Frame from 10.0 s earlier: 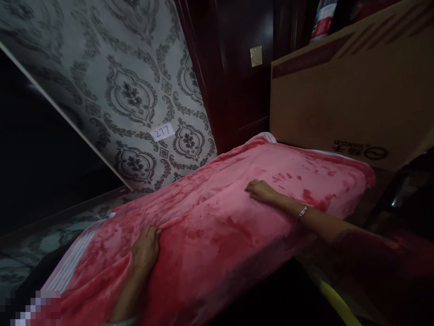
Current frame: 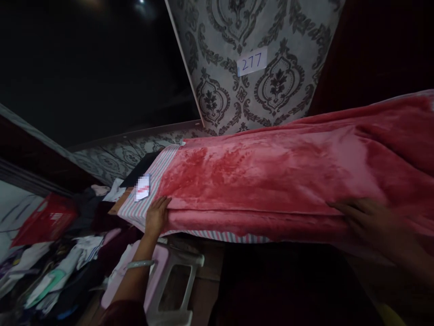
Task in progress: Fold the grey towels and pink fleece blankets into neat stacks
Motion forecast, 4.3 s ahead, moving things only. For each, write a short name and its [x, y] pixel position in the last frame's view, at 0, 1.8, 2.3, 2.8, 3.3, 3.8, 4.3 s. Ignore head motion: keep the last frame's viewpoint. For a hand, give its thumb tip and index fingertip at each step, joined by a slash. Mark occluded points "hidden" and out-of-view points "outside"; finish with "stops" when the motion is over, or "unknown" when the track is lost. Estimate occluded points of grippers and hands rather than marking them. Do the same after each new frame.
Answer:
pink fleece blanket: [305, 177] [290, 182] [298, 176] [279, 173] [275, 171] [278, 171] [276, 177]
left hand: [165, 209]/[171, 199] [154, 201]/[153, 202] [184, 192]/[179, 182] [182, 160]/[187, 160] [191, 151]/[192, 151] [199, 152]/[198, 147] [208, 156]/[205, 150]

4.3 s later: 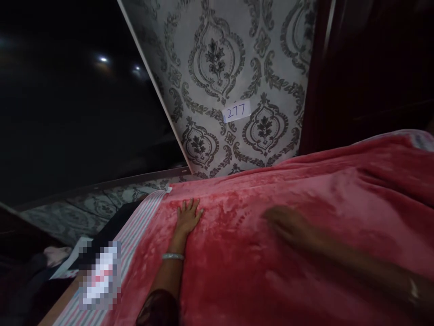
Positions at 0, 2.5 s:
pink fleece blanket: [298, 244] [262, 243]
left hand: [202, 210]/[199, 200] [129, 292]/[127, 295]

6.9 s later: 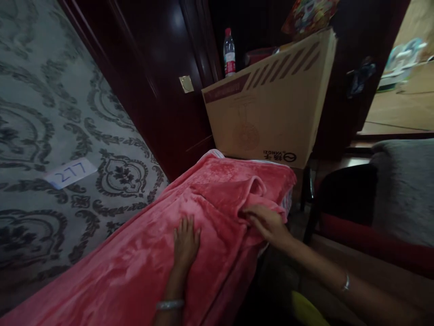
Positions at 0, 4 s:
pink fleece blanket: [180, 249] [190, 229]
left hand: [194, 228]/[190, 216] [194, 230]/[197, 224]
right hand: [251, 219]/[239, 215] [250, 167]/[256, 169]

